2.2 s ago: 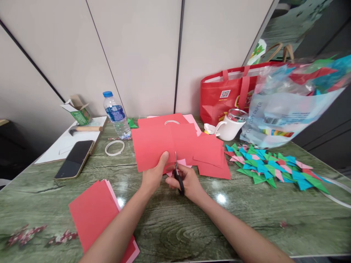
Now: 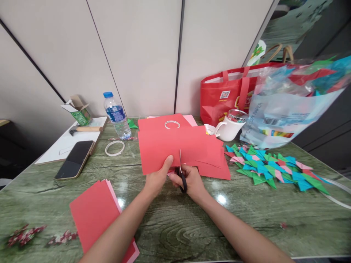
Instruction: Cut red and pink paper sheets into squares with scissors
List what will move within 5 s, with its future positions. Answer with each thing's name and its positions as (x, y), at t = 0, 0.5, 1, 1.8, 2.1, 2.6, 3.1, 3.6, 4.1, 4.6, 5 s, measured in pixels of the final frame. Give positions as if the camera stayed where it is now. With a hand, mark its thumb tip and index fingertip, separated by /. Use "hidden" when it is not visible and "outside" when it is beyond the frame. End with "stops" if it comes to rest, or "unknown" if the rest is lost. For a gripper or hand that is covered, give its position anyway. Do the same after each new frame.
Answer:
black-handled scissors: (182, 174) (182, 173) (181, 172) (190, 161) (211, 158) (191, 162) (192, 161) (192, 161) (194, 160) (194, 159) (199, 157)
red paper sheet: (169, 148) (169, 149) (168, 148) (165, 152) (199, 136) (206, 143) stops
red paper sheet: hidden hidden hidden hidden (164, 153) (164, 152) (164, 152) (165, 152) (171, 161) (169, 165) (173, 158)
left hand: (169, 158)/(164, 152) (169, 158)/(167, 155) (170, 157)/(167, 154) (174, 158)/(172, 150) (177, 173)/(167, 148) (172, 171)/(164, 148) (172, 171)/(163, 146) (163, 161)/(166, 149) (157, 153)/(160, 149) (164, 152)/(164, 148) (160, 148)/(172, 153)
right hand: (168, 177)/(174, 176) (168, 176)/(173, 176) (169, 173)/(171, 175) (179, 163)/(182, 157) (201, 152)/(205, 151) (181, 161)/(185, 155) (182, 161)/(185, 155) (182, 160)/(185, 155) (185, 158)/(186, 152) (184, 160)/(186, 153) (186, 158)/(191, 152)

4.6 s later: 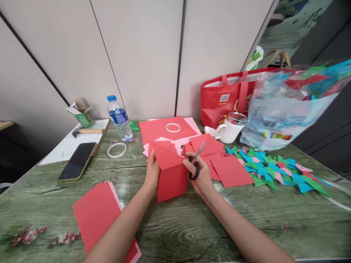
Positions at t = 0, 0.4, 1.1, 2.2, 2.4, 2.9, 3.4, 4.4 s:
black-handled scissors: (196, 161) (200, 158) (173, 183) (176, 178) stops
red paper sheet: (171, 167) (175, 159) (160, 141) (161, 148) stops
left hand: (166, 154)/(166, 150) (162, 150)/(174, 154) (157, 148)/(157, 141) (166, 157)/(169, 165) (167, 156)/(168, 165) (167, 157)/(168, 166) (167, 157)/(167, 166) (166, 158)/(167, 161)
right hand: (185, 161)/(187, 155) (188, 159)/(192, 153) (164, 193)/(164, 182) (166, 186)/(168, 178) stops

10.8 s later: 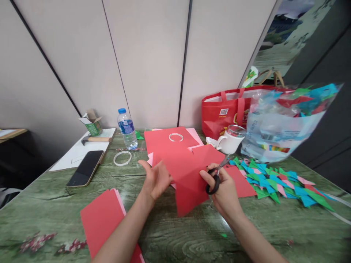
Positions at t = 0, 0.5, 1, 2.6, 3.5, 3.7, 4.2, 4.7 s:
black-handled scissors: (216, 174) (218, 166) (223, 172) (232, 153) (174, 187) (178, 183) (180, 186) (180, 187)
red paper sheet: (188, 174) (175, 169) (163, 155) (161, 155) (157, 152) (161, 155) (164, 154) (166, 157)
red paper square: (239, 182) (239, 182) (234, 185) (229, 170) (218, 159) stops
left hand: (140, 160)/(173, 152) (171, 161)/(170, 160) (162, 157)/(159, 151) (163, 158)/(157, 151) (159, 156)/(165, 160) (166, 160)/(170, 164) (171, 161)/(172, 164) (171, 164)/(173, 167)
right hand: (202, 172)/(208, 170) (220, 169)/(213, 165) (234, 176)/(219, 170) (229, 157)/(227, 156) (166, 196)/(170, 190) (170, 190)/(173, 185) (171, 194)/(174, 188) (170, 193)/(173, 186)

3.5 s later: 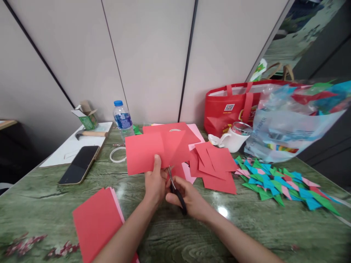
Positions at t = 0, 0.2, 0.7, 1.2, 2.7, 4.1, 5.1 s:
black-handled scissors: (175, 190) (180, 185) (181, 189) (182, 190) (181, 190) (183, 190) (183, 187)
red paper sheet: (156, 150) (161, 153) (164, 153) (166, 156) (166, 156) (172, 157) (172, 157)
left hand: (158, 155)/(165, 159) (167, 160)/(170, 163) (171, 160)/(172, 164) (171, 164)/(173, 167) (171, 166)/(175, 170) (175, 167)/(176, 168) (174, 167)/(173, 164)
right hand: (166, 201)/(170, 193) (171, 194)/(173, 187) (171, 198)/(174, 190) (171, 198)/(174, 188) (170, 198)/(173, 187) (171, 196)/(175, 183) (171, 193)/(176, 188)

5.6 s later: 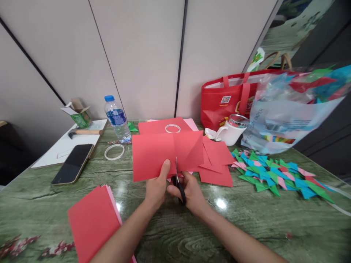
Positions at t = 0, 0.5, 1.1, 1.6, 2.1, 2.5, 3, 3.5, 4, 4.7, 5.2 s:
left hand: (166, 161)/(161, 155) (168, 162)/(162, 155) (168, 162)/(163, 156) (171, 164)/(169, 160) (170, 164)/(169, 160) (171, 164)/(169, 160) (172, 165)/(173, 169) (172, 166)/(169, 160) (171, 166)/(169, 161) (171, 164)/(166, 156) (166, 163)/(163, 156)
right hand: (165, 190)/(172, 178) (165, 188)/(172, 178) (165, 186)/(173, 181) (167, 185)/(170, 181) (167, 185)/(172, 183) (166, 184)/(175, 186) (167, 183)/(174, 182) (169, 184)/(174, 178) stops

